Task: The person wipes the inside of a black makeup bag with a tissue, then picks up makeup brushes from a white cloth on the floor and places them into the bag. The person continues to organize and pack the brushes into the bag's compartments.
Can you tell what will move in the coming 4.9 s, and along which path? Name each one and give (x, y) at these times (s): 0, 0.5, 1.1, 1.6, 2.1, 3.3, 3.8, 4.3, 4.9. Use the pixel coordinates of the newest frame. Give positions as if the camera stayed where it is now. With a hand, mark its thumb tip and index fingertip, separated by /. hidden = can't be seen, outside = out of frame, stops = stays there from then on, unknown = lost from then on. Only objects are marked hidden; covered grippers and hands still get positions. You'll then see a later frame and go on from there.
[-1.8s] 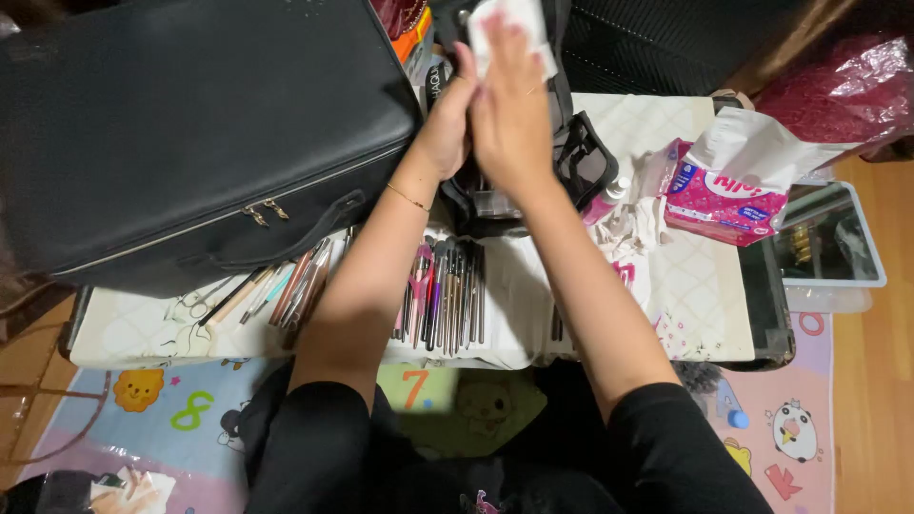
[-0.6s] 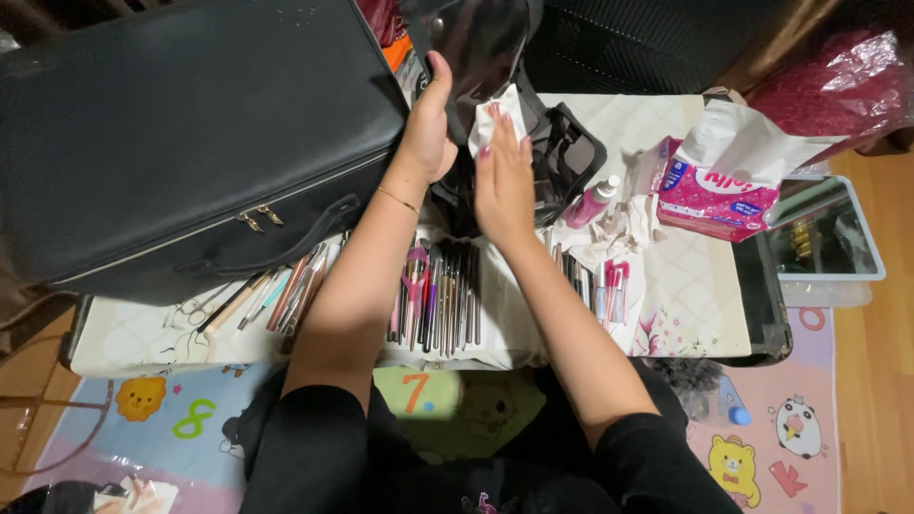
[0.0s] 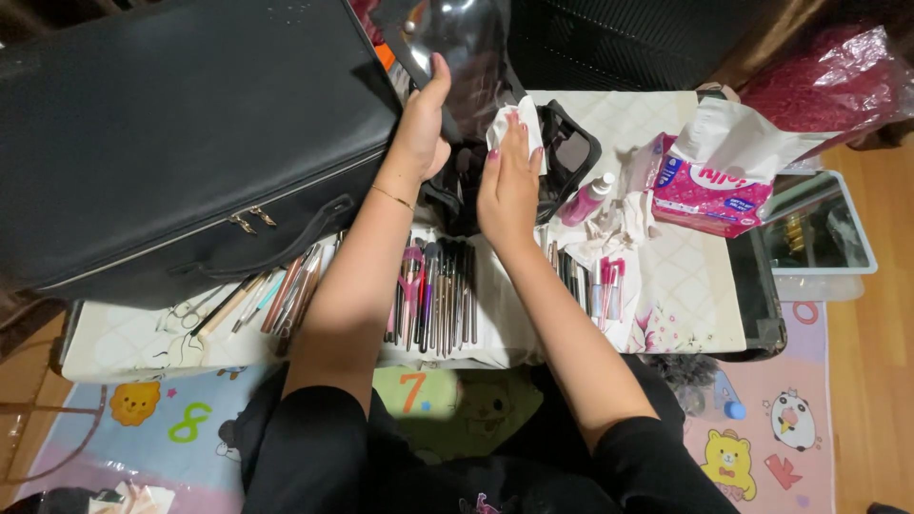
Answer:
white tissue: (516, 128) (519, 107) (466, 106) (502, 88) (509, 117) (498, 30) (516, 110) (518, 103) (508, 110)
left hand: (439, 61)/(468, 57) (441, 62)/(461, 52) (391, 64)/(413, 46) (436, 57)/(485, 57) (414, 44)/(478, 32) (428, 58)/(445, 37) (424, 50)/(438, 30) (438, 61)/(476, 65) (443, 61)/(468, 57)
right hand: (494, 157)/(507, 119) (496, 143)/(514, 113) (439, 151)/(443, 107) (475, 128)/(495, 80) (484, 151)/(488, 125) (483, 76)/(489, 39) (505, 151)/(511, 107) (496, 134)/(502, 100) (494, 152)/(499, 121)

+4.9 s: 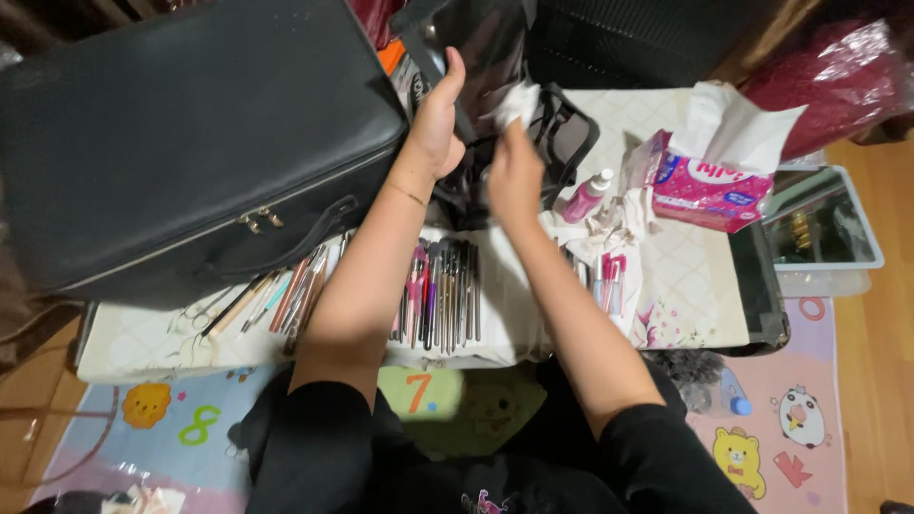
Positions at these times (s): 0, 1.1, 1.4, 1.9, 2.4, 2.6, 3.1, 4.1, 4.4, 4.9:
black makeup bag with clear panels: (500, 146) (504, 146) (504, 146) (505, 145) (512, 141) (508, 142) (518, 145) (513, 142) (512, 147) (505, 144)
white tissue: (517, 104) (513, 101) (512, 98) (527, 110) (505, 127) (530, 110) (488, 67) (494, 29) (510, 28) (531, 39)
left hand: (453, 56)/(477, 52) (449, 53)/(493, 49) (446, 51)/(489, 44) (442, 53)/(485, 40) (436, 53)/(483, 41) (443, 47)/(498, 32) (423, 53)/(490, 57) (442, 24)/(491, 14) (444, 28)/(487, 7) (436, 29)/(496, 12)
right hand: (503, 146)/(508, 115) (505, 144)/(506, 101) (504, 138)/(506, 95) (512, 142)/(520, 111) (491, 161)/(490, 115) (517, 142)/(520, 117) (467, 120)/(461, 71) (476, 91)/(463, 36) (484, 82)/(488, 24) (507, 86)/(507, 64)

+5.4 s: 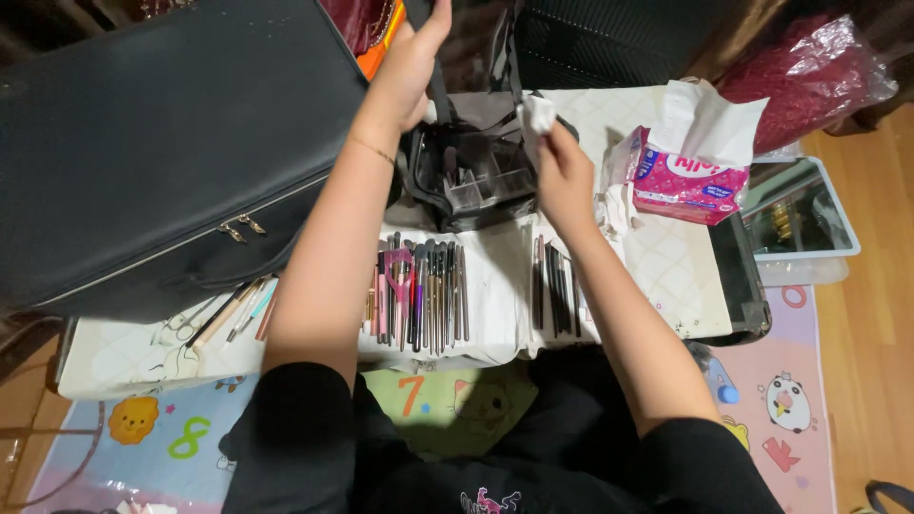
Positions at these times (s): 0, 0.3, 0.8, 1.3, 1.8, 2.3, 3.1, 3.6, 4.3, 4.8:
white tissue: (537, 120) (557, 200) (531, 220) (495, 193) (428, 159) (427, 140) (480, 163) (513, 178) (497, 182) (502, 141)
left hand: (441, 5)/(454, 10) outside/(434, 13) (438, 56)/(418, 32) (437, 171)/(395, 143) (421, 177)/(416, 151) (424, 156)/(416, 131) (436, 165)/(412, 139) (415, 162)/(395, 138) (496, 188)/(492, 181) (508, 146)/(506, 116)
right hand: (541, 147)/(541, 116) (577, 204)/(569, 193) (552, 220)/(545, 209) (501, 213)/(501, 196) (420, 204)/(422, 172) (403, 204)/(422, 142) (425, 198)/(427, 192) (516, 190)/(522, 179) (542, 184)/(571, 161) (536, 150)/(557, 127)

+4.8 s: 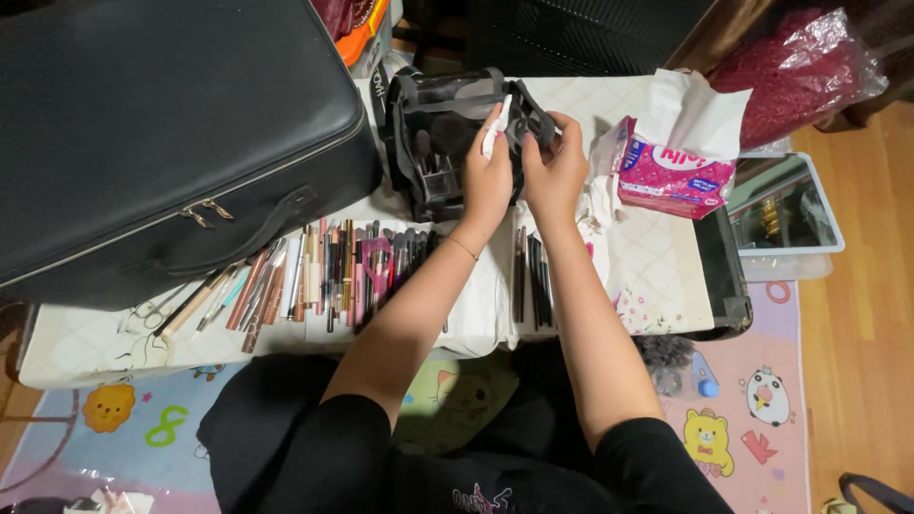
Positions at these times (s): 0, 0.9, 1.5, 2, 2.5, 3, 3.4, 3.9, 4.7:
white tissue: (496, 127) (500, 129) (499, 128) (495, 130) (501, 135) (521, 132) (532, 128) (533, 126) (544, 120)
left hand: (501, 132)/(500, 100) (503, 139)/(506, 107) (497, 140)/(497, 119) (497, 136)/(493, 103) (504, 134)/(503, 109) (527, 139)/(525, 119) (544, 144)/(535, 125) (558, 144)/(537, 127) (562, 151)/(543, 102)
right hand: (530, 137)/(552, 114) (554, 184)/(574, 163) (530, 141)/(559, 118) (527, 148)/(520, 148) (520, 152)/(523, 130) (526, 147)/(524, 124) (541, 147)/(523, 129) (545, 144)/(530, 128) (560, 140)/(537, 120)

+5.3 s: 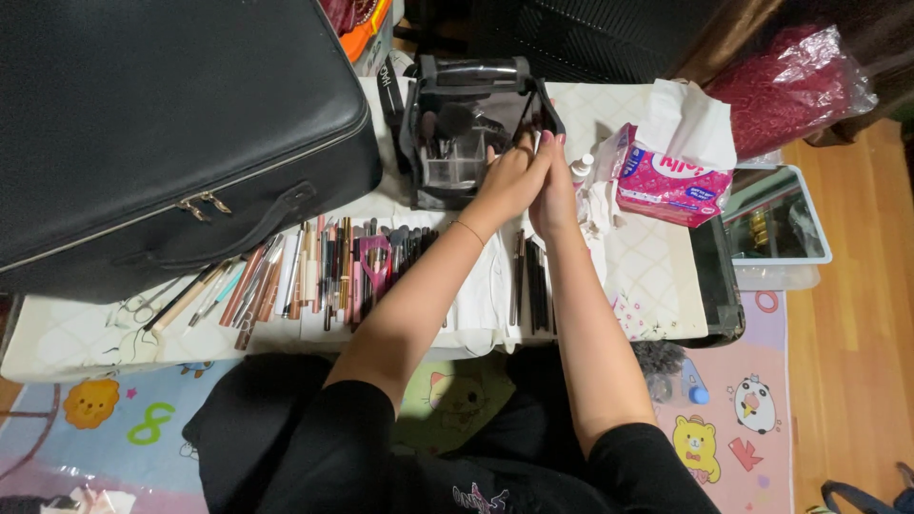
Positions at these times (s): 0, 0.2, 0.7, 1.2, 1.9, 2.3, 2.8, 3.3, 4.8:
white tissue: (536, 140) (535, 145) (533, 158) (528, 146) (518, 163) (497, 102) (511, 109) (501, 91) (488, 110)
left hand: (556, 136)/(532, 137) (542, 107)/(537, 122) (567, 144)/(537, 173) (552, 140)/(535, 167) (452, 122)/(445, 99) (436, 150)/(384, 95) (435, 160)/(432, 112) (431, 166)/(423, 117) (425, 164)/(427, 120)
right hand: (568, 137)/(541, 119) (567, 135)/(539, 120) (562, 132)/(531, 113) (566, 134)/(536, 118) (528, 159)/(542, 154) (498, 131)/(500, 117) (502, 139)/(502, 122) (474, 143)/(498, 84) (463, 140)/(471, 116)

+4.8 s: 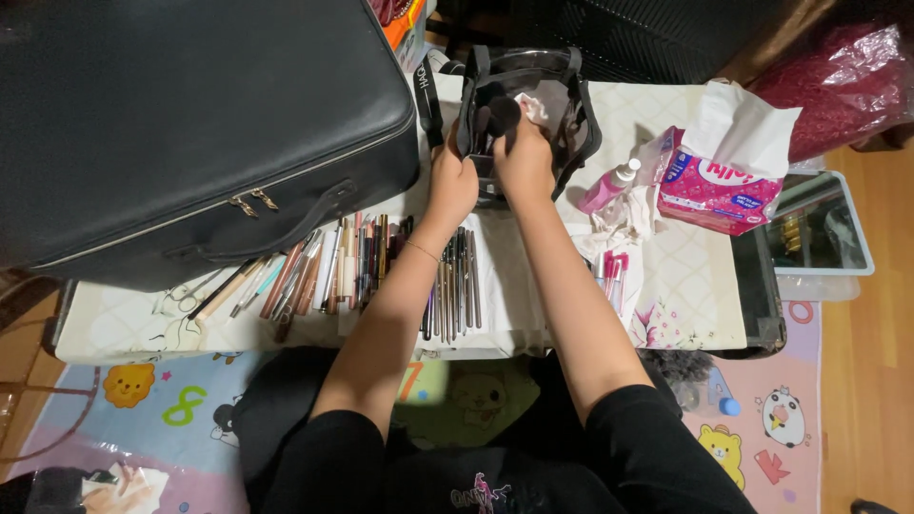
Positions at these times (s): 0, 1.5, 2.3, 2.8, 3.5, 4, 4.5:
white tissue: (530, 109) (588, 87) (505, 265) (510, 247) stops
dark makeup brush: hidden hidden (432, 266) (432, 266) (436, 258) (531, 159) (531, 120)
left hand: (464, 161)/(469, 118) (472, 164)/(453, 111) (419, 261)/(427, 246) (418, 255)/(413, 251) (423, 244)/(418, 245) (430, 237)/(434, 225) (430, 234)/(433, 221)
right hand: (501, 138)/(511, 114) (602, 112)/(600, 77) (505, 250)/(501, 245) (432, 273)/(440, 268) (435, 266)/(448, 266) (522, 166)/(528, 161) (532, 120)/(538, 116)

